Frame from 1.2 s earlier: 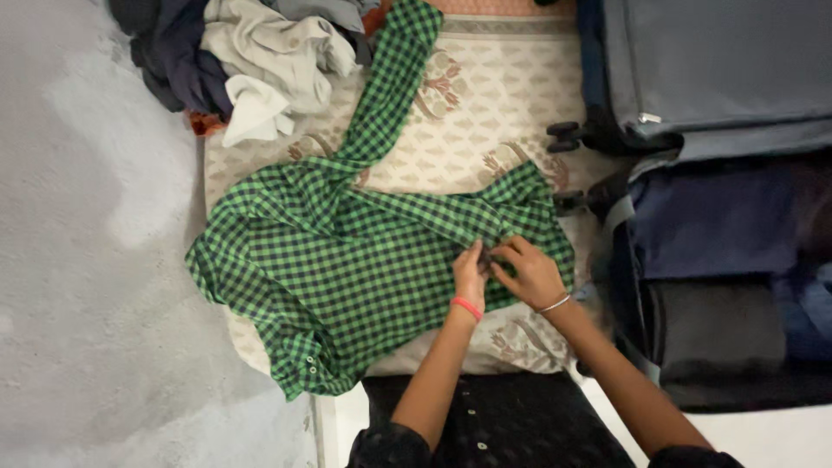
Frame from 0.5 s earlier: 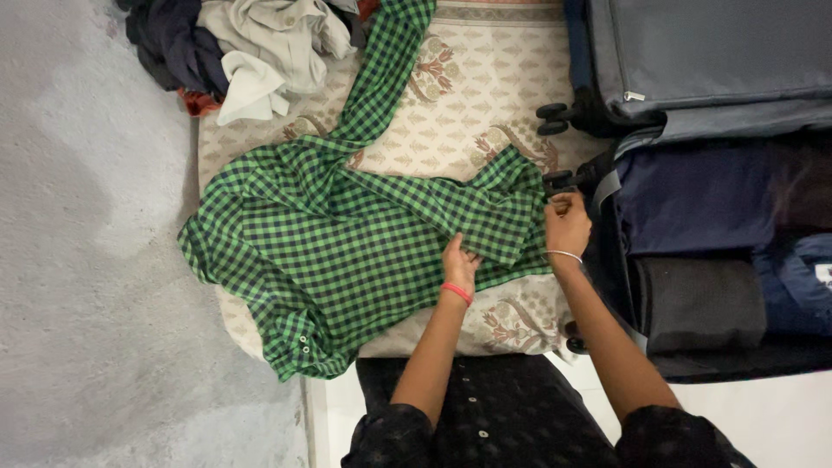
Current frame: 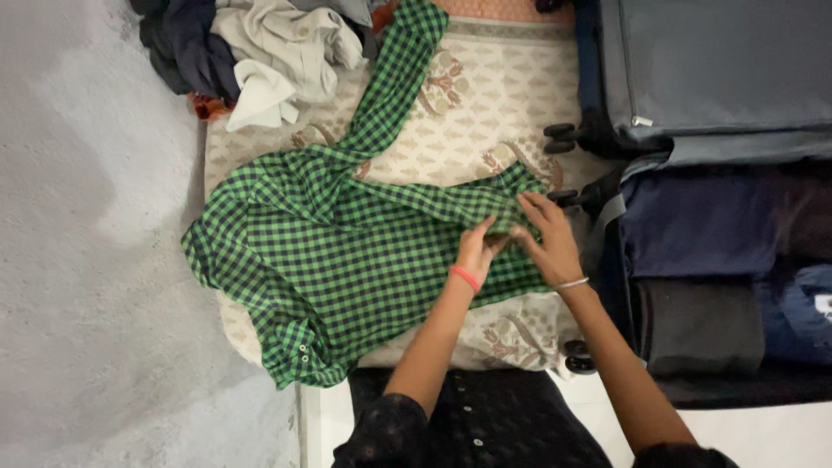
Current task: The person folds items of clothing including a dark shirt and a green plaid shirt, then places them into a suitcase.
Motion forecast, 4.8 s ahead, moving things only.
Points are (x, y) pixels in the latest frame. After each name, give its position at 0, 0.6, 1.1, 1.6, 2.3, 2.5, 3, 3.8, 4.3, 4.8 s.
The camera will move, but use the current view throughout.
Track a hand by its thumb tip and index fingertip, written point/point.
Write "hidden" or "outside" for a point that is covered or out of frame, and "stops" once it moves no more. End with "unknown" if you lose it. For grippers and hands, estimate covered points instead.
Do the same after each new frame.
green plaid shirt: (370, 250) (372, 242) (385, 248) (362, 246) (373, 260) (363, 251) (334, 262) (361, 257) stops
left hand: (490, 220)/(498, 221) (425, 188)/(424, 171) (363, 220)/(365, 207) (227, 254)/(255, 241) (227, 202)/(232, 205) (220, 210)/(216, 204) (230, 227)/(239, 225) (240, 221)/(238, 222) (328, 277)/(327, 259) (290, 226)/(283, 209)
right hand: (513, 232)/(521, 199) (504, 149)/(508, 124) (417, 146)/(435, 117) (300, 276)/(291, 269) (310, 245)/(298, 206) (283, 253)/(273, 226) (356, 239)/(352, 227) (548, 202)/(533, 202) (507, 205)/(506, 178) (494, 170)/(487, 148)

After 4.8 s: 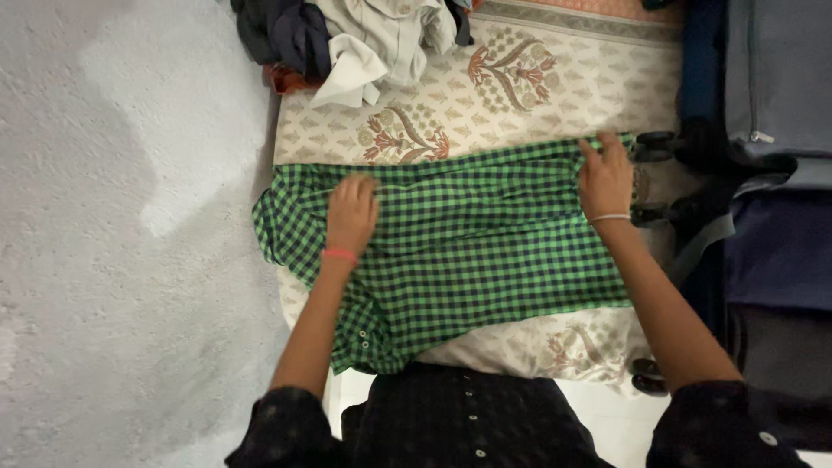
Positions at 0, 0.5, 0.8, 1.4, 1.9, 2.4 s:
green plaid shirt: (445, 241) (450, 248) (440, 210) (447, 179) (439, 186) (432, 166)
left hand: (377, 202)/(374, 184) (336, 205)/(330, 184) (321, 157)/(315, 142) (436, 231)/(427, 209) (411, 294)/(419, 274) (392, 225)/(396, 216)
right hand: (588, 166)/(585, 143) (582, 162)/(586, 142) (572, 104)/(579, 89) (562, 212)/(567, 183) (605, 229)/(585, 211) (621, 157)/(616, 147)

